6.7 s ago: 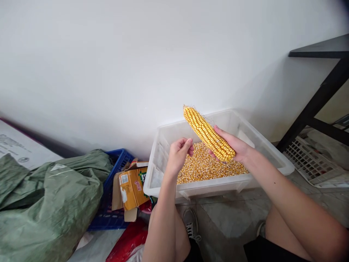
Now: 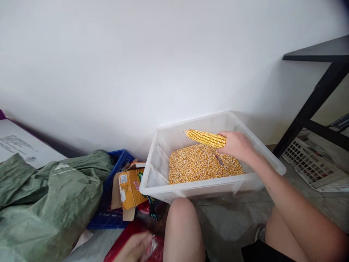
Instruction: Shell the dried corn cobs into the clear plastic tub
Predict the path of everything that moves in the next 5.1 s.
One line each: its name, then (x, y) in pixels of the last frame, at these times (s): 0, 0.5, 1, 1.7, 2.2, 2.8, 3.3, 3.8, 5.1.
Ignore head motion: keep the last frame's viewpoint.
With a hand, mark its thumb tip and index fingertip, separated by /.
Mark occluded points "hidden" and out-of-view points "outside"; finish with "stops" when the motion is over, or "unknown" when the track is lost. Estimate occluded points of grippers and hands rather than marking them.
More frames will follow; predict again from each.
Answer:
dried yellow corn cob: (209, 139) (206, 141) (206, 141) (206, 140) (200, 140) (198, 148) (203, 146) (202, 147) (203, 149)
right hand: (220, 149)/(218, 141) (215, 153)/(216, 147) (216, 154)/(217, 147) (214, 154)/(215, 148) (212, 153)/(210, 147) (216, 156)/(208, 146) (220, 153)/(212, 141) (220, 151)/(213, 141) (225, 151)/(213, 143)

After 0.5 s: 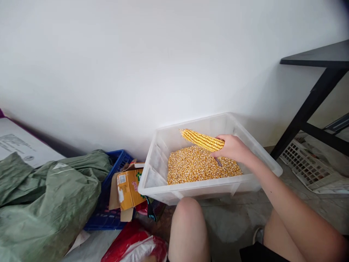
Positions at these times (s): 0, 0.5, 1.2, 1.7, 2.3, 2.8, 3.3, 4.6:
dried yellow corn cob: (204, 142) (204, 142) (205, 141) (199, 141) (197, 149) (202, 147) (200, 148) (201, 150)
right hand: (213, 154)/(215, 148) (215, 155)/(215, 149) (212, 155)/(213, 149) (211, 154)/(209, 148) (214, 157)/(207, 147) (219, 154)/(211, 142) (219, 152)/(212, 142) (223, 152)/(211, 144)

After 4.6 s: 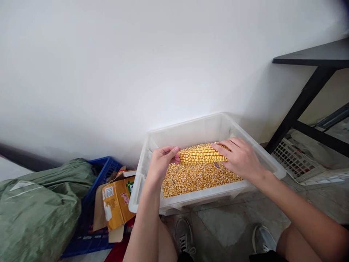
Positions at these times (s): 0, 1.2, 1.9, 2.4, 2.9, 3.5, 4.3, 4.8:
dried yellow corn cob: (202, 154) (200, 165) (206, 163) (201, 154) (206, 144) (206, 142) (204, 147) (205, 145)
left hand: (180, 148)/(181, 151) (193, 162)/(195, 161) (209, 162)/(209, 168) unknown
right hand: (225, 155)/(212, 147) (224, 156)/(209, 154) (219, 156)/(209, 154) (221, 158)/(214, 145) (218, 158)/(218, 149) (218, 157)/(216, 148) (213, 163)/(212, 152) (213, 163)/(213, 153)

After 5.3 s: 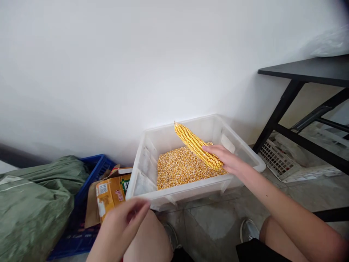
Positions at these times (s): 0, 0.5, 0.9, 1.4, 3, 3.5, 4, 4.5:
dried yellow corn cob: (198, 147) (187, 146) (174, 144) (173, 146) (174, 149) (151, 145) (152, 141) (175, 139)
right hand: (202, 149)/(198, 152) (197, 141)/(187, 154) (189, 147)/(190, 146) (192, 143)/(191, 143) (186, 151)/(185, 145) (157, 219)/(155, 227) unknown

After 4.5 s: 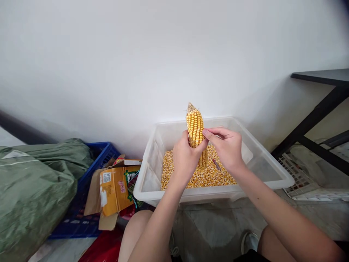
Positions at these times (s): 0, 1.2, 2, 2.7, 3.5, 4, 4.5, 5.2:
dried yellow corn cob: (196, 135) (192, 148) (195, 149) (195, 150) (190, 149) (159, 141) (175, 141) (203, 149)
left hand: (207, 139)/(198, 139) (196, 152)/(201, 136) (196, 152)/(203, 142) (198, 154)/(207, 139) (191, 154)/(199, 141) (165, 147)/(162, 132) (184, 143)/(180, 142) (206, 151)/(204, 151)
right hand: (204, 132)/(204, 133) (218, 129)/(214, 133) (214, 135)/(212, 140) (208, 145)/(206, 146) (210, 142)/(211, 144) (183, 189)/(196, 199) unknown

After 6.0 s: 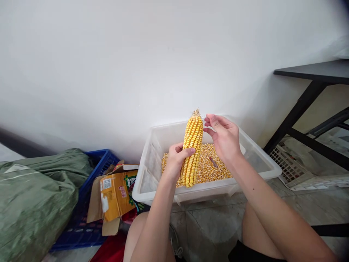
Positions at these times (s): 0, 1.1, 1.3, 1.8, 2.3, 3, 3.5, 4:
dried yellow corn cob: (191, 149) (191, 146) (192, 148) (175, 148) (160, 148) (98, 156) (160, 129) (177, 127)
left hand: (194, 152)/(193, 152) (200, 145)/(196, 147) (199, 146)/(196, 150) (180, 138)/(177, 144) (161, 137)/(155, 145) (96, 141)/(92, 148) (156, 119)/(155, 123) (183, 125)/(180, 125)
right hand: (209, 117)/(204, 119) (204, 124)/(204, 127) (193, 136)/(191, 138) (195, 144)/(197, 150) (175, 173)/(172, 173) unknown

